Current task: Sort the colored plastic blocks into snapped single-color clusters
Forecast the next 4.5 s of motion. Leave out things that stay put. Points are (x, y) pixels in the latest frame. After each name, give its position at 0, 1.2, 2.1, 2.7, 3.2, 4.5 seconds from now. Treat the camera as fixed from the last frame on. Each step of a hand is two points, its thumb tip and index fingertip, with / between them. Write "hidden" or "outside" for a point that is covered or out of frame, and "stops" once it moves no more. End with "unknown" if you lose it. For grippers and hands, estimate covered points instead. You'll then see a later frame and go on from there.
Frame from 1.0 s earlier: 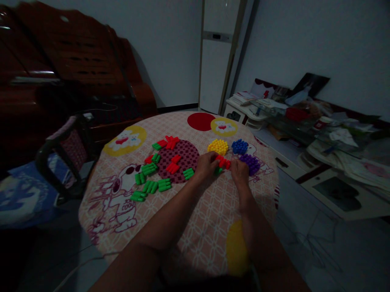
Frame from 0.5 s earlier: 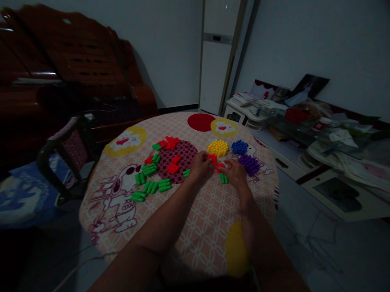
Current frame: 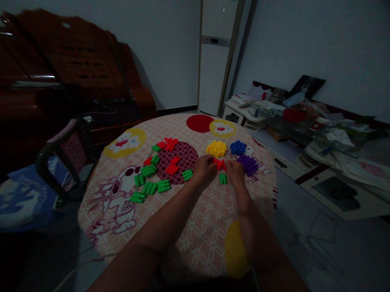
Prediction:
left hand: (214, 166)/(216, 164) (167, 155)/(165, 153) (172, 156)/(175, 148) (162, 158)/(162, 156) (182, 166)/(182, 161) (219, 173)/(218, 167)

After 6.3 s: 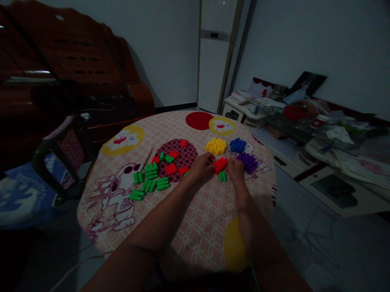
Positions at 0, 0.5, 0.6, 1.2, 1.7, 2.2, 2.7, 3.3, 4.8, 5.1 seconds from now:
small red block: (183, 143) (183, 143) (183, 143) (183, 143) (183, 143) (183, 143) (183, 143) (183, 143) hidden (201, 153)
red plastic block: (174, 154) (174, 154) (174, 154) (174, 154) (175, 152) (188, 142) (209, 151) (207, 149) hidden hidden
green two-prong block: (222, 176) (222, 176) (222, 176) (218, 182) (210, 187) stops
green three-prong block: (169, 158) (169, 158) (169, 158) (169, 158) (178, 159) (191, 160) (213, 161) (208, 171) stops
left hand: (215, 168)/(216, 164) (216, 174)/(218, 164) (217, 173)/(219, 165) (211, 171)/(214, 161) (177, 156)/(172, 152) (191, 148)/(190, 139) (211, 157)/(213, 146) (210, 155)/(210, 144) (187, 147)/(189, 145) (202, 157)/(203, 153)
right hand: (229, 157)/(227, 167) (229, 157)/(227, 166) (231, 158)/(228, 165) (220, 177)/(222, 182) (234, 157)/(232, 160) (231, 158)/(230, 164) (228, 158)/(226, 159) (224, 160)/(222, 161) (231, 158)/(227, 164) (230, 158)/(227, 165)

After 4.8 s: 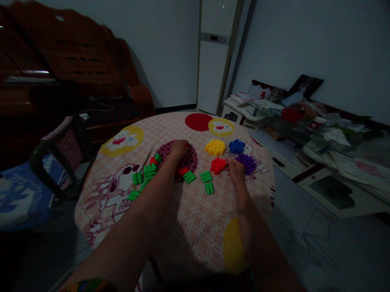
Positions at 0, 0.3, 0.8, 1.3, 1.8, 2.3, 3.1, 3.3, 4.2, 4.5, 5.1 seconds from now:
small red block: hidden (200, 154) (212, 158) hidden hidden hidden hidden hidden hidden hidden hidden
red plastic block: (170, 170) (170, 170) (170, 170) (170, 170) (170, 170) (173, 168) (207, 166) (208, 167) (211, 164) hidden hidden
red plastic block: (183, 171) (183, 171) (183, 171) (183, 171) (183, 171) (183, 171) (183, 171) (183, 171) (183, 171) (186, 167) (192, 161)
green two-prong block: (209, 188) (209, 188) (209, 188) (210, 188) (212, 209) stops
green three-prong block: (207, 177) (207, 177) (207, 177) (207, 180) (208, 196) stops
left hand: (186, 148)/(189, 146) (201, 158)/(202, 154) (212, 157)/(213, 158) (209, 170)/(208, 170) (197, 177)/(199, 175) (173, 171)/(174, 165) (208, 172)/(207, 162) (209, 174)/(210, 163) (211, 173)/(211, 163) (189, 165)/(191, 158) (189, 165)/(190, 164)

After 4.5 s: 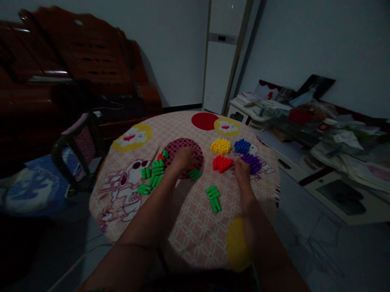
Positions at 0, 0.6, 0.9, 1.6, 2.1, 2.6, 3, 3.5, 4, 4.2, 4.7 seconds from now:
red plastic block: (192, 164) (198, 158) (224, 163) (236, 162) (231, 166) hidden hidden hidden hidden hidden hidden
red plastic block: (161, 157) (161, 157) (161, 157) (161, 157) (161, 157) (162, 152) (164, 148) (226, 163) hidden hidden hidden
left hand: (195, 162)/(196, 156) (195, 163)/(195, 161) (221, 169)/(223, 161) (214, 160)/(216, 153) (153, 146)/(153, 145) (162, 158)/(163, 156) (164, 148)/(163, 146) (229, 171)/(228, 171) (227, 170)/(227, 168) (218, 168)/(219, 165) (179, 161)/(182, 156)
right hand: (235, 159)/(230, 164) (235, 159)/(231, 164) (230, 161)/(228, 162) (233, 167)/(237, 163) (227, 169)/(232, 166) (237, 160)/(238, 165) (236, 159)/(237, 165) (238, 159)/(238, 167) (237, 160)/(237, 167) (241, 160)/(239, 166) (213, 181)/(211, 186)

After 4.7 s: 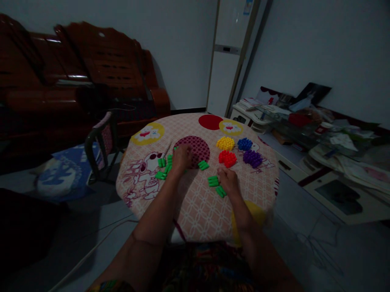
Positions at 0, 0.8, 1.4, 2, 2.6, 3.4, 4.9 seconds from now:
green three-prong block: (203, 165) (203, 165) (204, 166) (214, 173) (234, 169) (238, 172) (237, 173)
left hand: (190, 153)/(192, 150) (179, 155)/(182, 150) (200, 170)/(202, 167) (214, 167)/(212, 171) (213, 170)/(216, 169) (198, 164)/(198, 160) (237, 180)/(239, 169)
right hand: (219, 171)/(217, 176) (218, 169)/(214, 168) (217, 172)/(215, 169) (215, 176)/(212, 168) (235, 173)/(235, 175) (238, 176)/(239, 177) (242, 172)/(238, 167)

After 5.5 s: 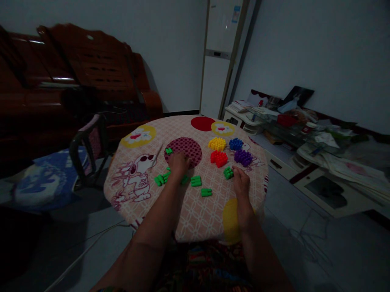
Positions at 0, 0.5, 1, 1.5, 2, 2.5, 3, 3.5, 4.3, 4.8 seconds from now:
green three-prong block: (189, 163) (195, 162) (222, 172) (225, 171) (225, 174) (225, 174) hidden hidden hidden hidden
green plastic block: (169, 177) (169, 177) (169, 177) (169, 177) (169, 177) (189, 168) (222, 173) stops
green three-prong block: (182, 178) (182, 178) (182, 178) (182, 178) (182, 178) (186, 178) (185, 176) (185, 176) (190, 173) (212, 167)
left hand: (192, 158)/(189, 156) (197, 166)/(196, 162) (223, 176)/(222, 170) (228, 178)/(226, 168) (175, 170)/(173, 168) (188, 171)/(190, 167) (222, 179)/(222, 172) (225, 182)/(224, 171) (188, 177)/(189, 171) (211, 171)/(211, 171)

